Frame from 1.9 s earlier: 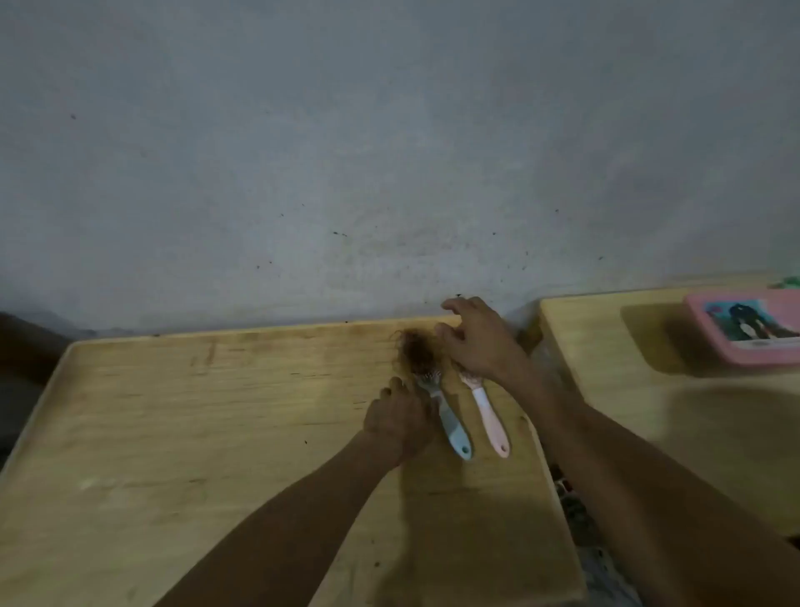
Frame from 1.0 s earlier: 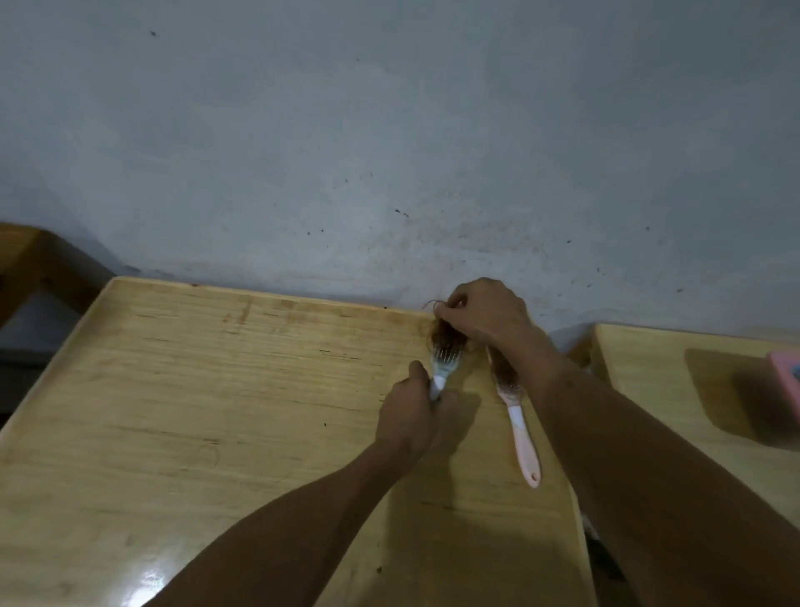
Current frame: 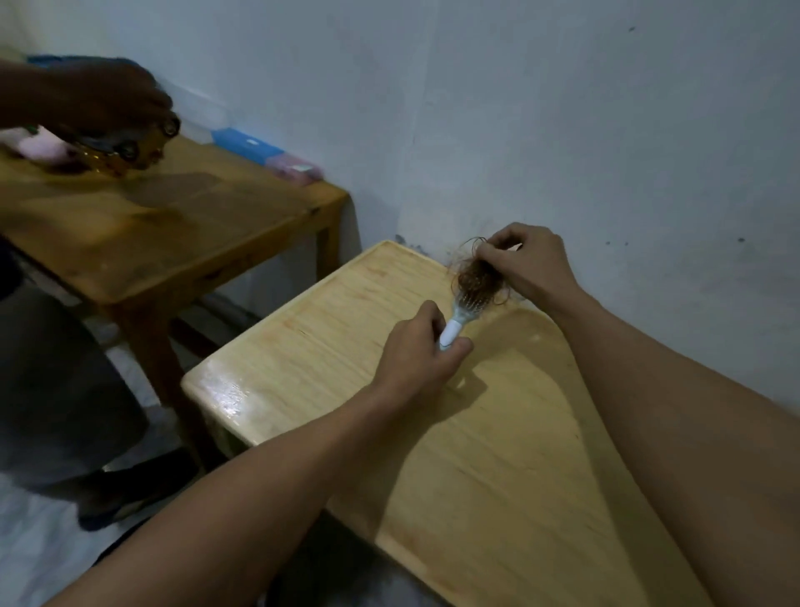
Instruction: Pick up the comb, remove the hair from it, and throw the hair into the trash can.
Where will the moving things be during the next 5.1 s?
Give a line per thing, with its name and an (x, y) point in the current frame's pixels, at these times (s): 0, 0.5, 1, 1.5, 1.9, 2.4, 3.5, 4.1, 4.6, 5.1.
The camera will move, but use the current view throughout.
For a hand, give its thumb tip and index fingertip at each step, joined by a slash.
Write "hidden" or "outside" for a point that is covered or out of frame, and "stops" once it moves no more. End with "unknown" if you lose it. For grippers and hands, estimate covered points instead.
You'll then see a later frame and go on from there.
light blue hairbrush: (458, 320) (302, 386) (56, 562) outside outside outside outside outside outside outside
clump of brown hair: (479, 279) (324, 328) (73, 495) (140, 602) outside outside outside outside (100, 605) outside
left hand: (467, 336)/(441, 333) (316, 406)/(292, 398) (76, 577)/(42, 600) outside outside outside outside outside outside outside
right hand: (478, 247)/(483, 252) (329, 278)/(342, 281) (87, 429)/(115, 423) (153, 546)/(161, 547) (141, 579)/(145, 565) (187, 530)/(188, 526) (193, 541)/(192, 542) (111, 568)/(129, 548) (186, 569)/(187, 571) (163, 572)/(160, 574)

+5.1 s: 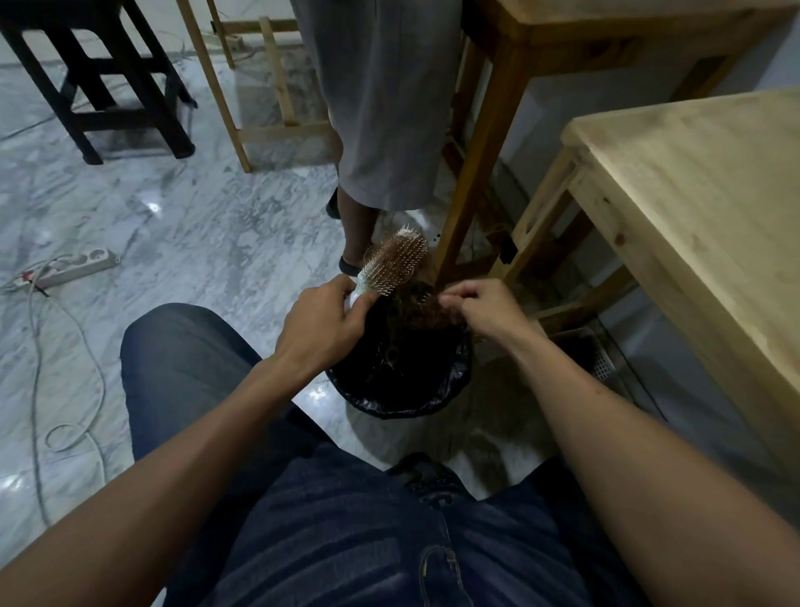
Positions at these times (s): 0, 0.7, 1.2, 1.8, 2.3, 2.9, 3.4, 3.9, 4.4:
light blue hairbrush: (360, 292) (362, 284) (335, 269) (348, 247) (367, 259) (360, 264) (341, 253) (363, 270) (354, 263)
clump of brown hair: (412, 298) (419, 291) (408, 288) (406, 295) (417, 288) (410, 281) (422, 302) stops
left hand: (375, 285)/(354, 288) (370, 279)/(349, 289) (339, 256)/(320, 260) (354, 246)/(335, 262) (382, 257)/(358, 272) (371, 261)/(345, 289) (347, 250)/(318, 280) (373, 269)/(344, 296) (366, 261)/(336, 292)
right hand: (442, 298)/(437, 300) (435, 263)/(432, 270) (469, 276)/(466, 280) (441, 293)/(435, 297) (421, 271)/(427, 248) (433, 289)/(430, 270) (454, 300)/(449, 311) (441, 262)/(439, 262) (432, 273)/(436, 246)

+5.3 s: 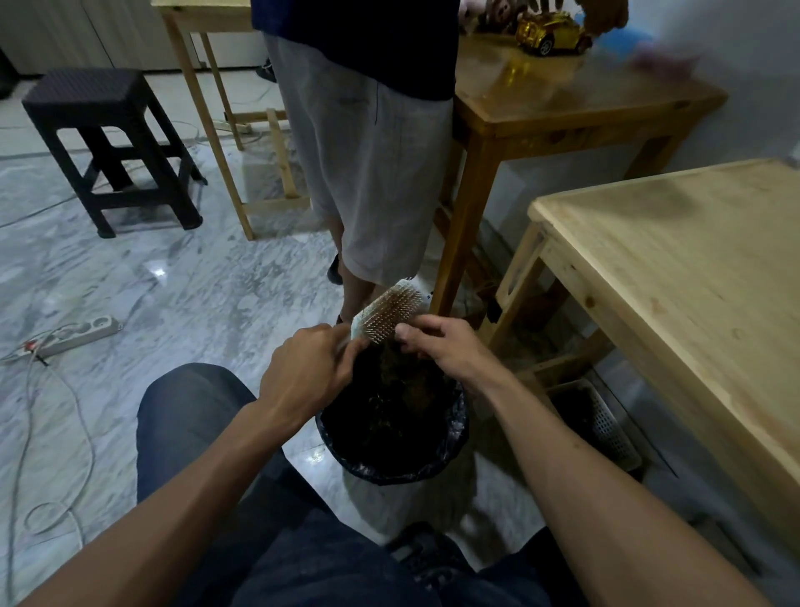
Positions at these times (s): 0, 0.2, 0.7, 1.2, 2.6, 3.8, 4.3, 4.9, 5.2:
light blue hairbrush: (355, 334) (342, 326) (331, 328) (345, 330) (361, 341) (327, 327) (351, 339) (355, 333) (345, 328)
clump of brown hair: (406, 369) (400, 368) (409, 387) (392, 429) (392, 429) (391, 385) (398, 366) (393, 362) (393, 372)
left hand: (362, 336)/(336, 359) (352, 328)/(325, 357) (339, 332)/(308, 363) (353, 332)/(327, 360) (358, 346)/(350, 352) (326, 337)/(318, 342) (346, 347)/(337, 353) (353, 341)/(342, 349) (341, 336)/(334, 344)
right hand: (396, 327)/(397, 323) (410, 329)/(409, 334) (419, 359)/(416, 352) (413, 338)/(411, 343) (419, 324)/(415, 339) (418, 358)/(414, 363) (414, 318)/(410, 331) (409, 322)/(416, 310) (408, 357)/(404, 358)

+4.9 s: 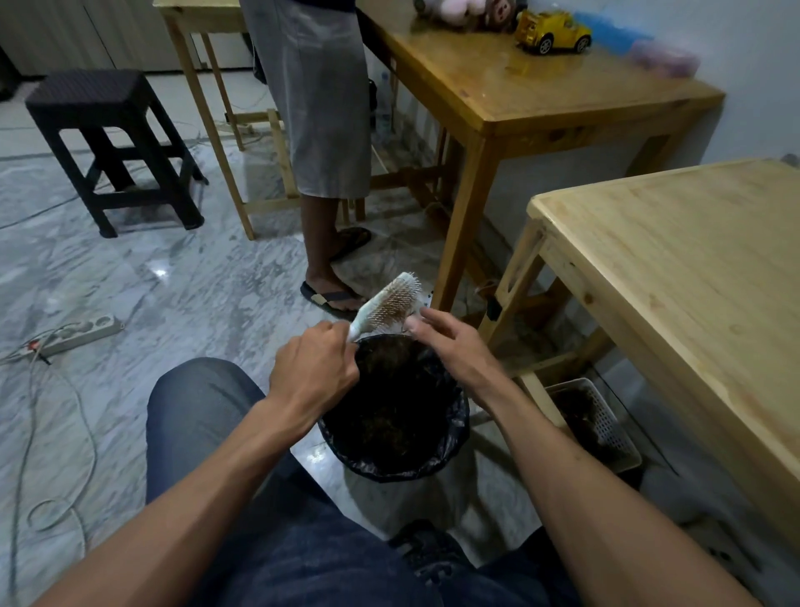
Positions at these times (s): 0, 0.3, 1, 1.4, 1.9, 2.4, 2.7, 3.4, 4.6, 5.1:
light blue hairbrush: (355, 330) (345, 325) (354, 330) (348, 327) (343, 321) (358, 333) (332, 312) (355, 332) (360, 318) (360, 324)
clump of brown hair: (392, 358) (393, 369) (396, 360) (403, 358) (396, 373) (400, 357) (396, 366) (400, 363) (402, 375) (402, 375)
left hand: (353, 338)/(342, 346) (341, 333)/(334, 341) (347, 339)/(340, 346) (343, 338)/(336, 345) (341, 329)/(333, 340) (353, 341)/(344, 344) (332, 323)/(320, 334) (354, 340)/(345, 348) (353, 335)/(348, 326) (333, 340)/(338, 322)
right hand: (409, 319)/(415, 307) (408, 354)/(404, 356) (403, 332)/(402, 340) (419, 319)/(412, 324) (403, 340)/(405, 358) (404, 316)/(404, 323) (419, 348)/(414, 352) (418, 324)/(417, 333) (416, 304)/(425, 294) (419, 317)/(421, 321)

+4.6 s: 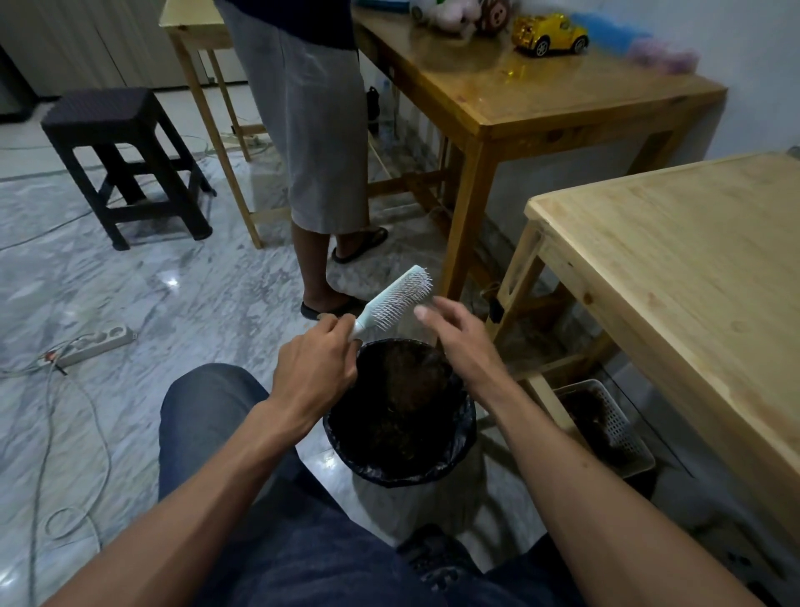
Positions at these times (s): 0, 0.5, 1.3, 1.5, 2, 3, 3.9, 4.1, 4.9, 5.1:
light blue hairbrush: (361, 323) (362, 329) (359, 321) (342, 314) (357, 322) (350, 325) (350, 326) (355, 328) (376, 328) (385, 299)
left hand: (355, 340)/(350, 331) (335, 346)/(340, 327) (351, 337)/(349, 320) (339, 334)/(336, 313) (356, 336)/(352, 319) (347, 336)/(342, 321) (345, 346)/(353, 325) (349, 344)/(350, 330) (365, 353)/(357, 344) (371, 326)/(366, 314)
right hand: (416, 308)/(426, 297) (420, 321)/(422, 324) (415, 305)/(414, 312) (427, 335)/(425, 344) (397, 319)/(399, 327) (408, 323)/(403, 327) (400, 344)/(401, 351) (419, 380)/(404, 358) (431, 289)/(424, 292) (439, 254)/(436, 254)

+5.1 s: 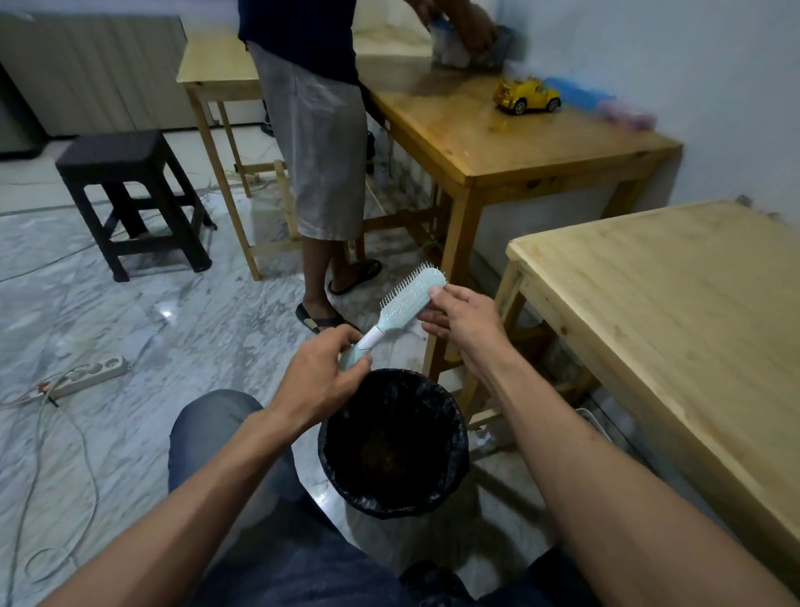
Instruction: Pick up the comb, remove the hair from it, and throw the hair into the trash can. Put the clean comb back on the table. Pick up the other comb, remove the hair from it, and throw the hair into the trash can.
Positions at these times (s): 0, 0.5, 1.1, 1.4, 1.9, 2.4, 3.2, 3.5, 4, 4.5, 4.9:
light blue hairbrush: (381, 329) (538, 247) outside outside outside outside stops
pink hairbrush with tangled hair: hidden hidden outside outside outside outside outside outside outside (777, 275) (568, 249)
left hand: (369, 355)/(364, 343) (529, 291)/(528, 243) outside outside outside outside unknown
right hand: (431, 289)/(428, 288) (611, 203)/(626, 197) outside outside outside outside outside unknown

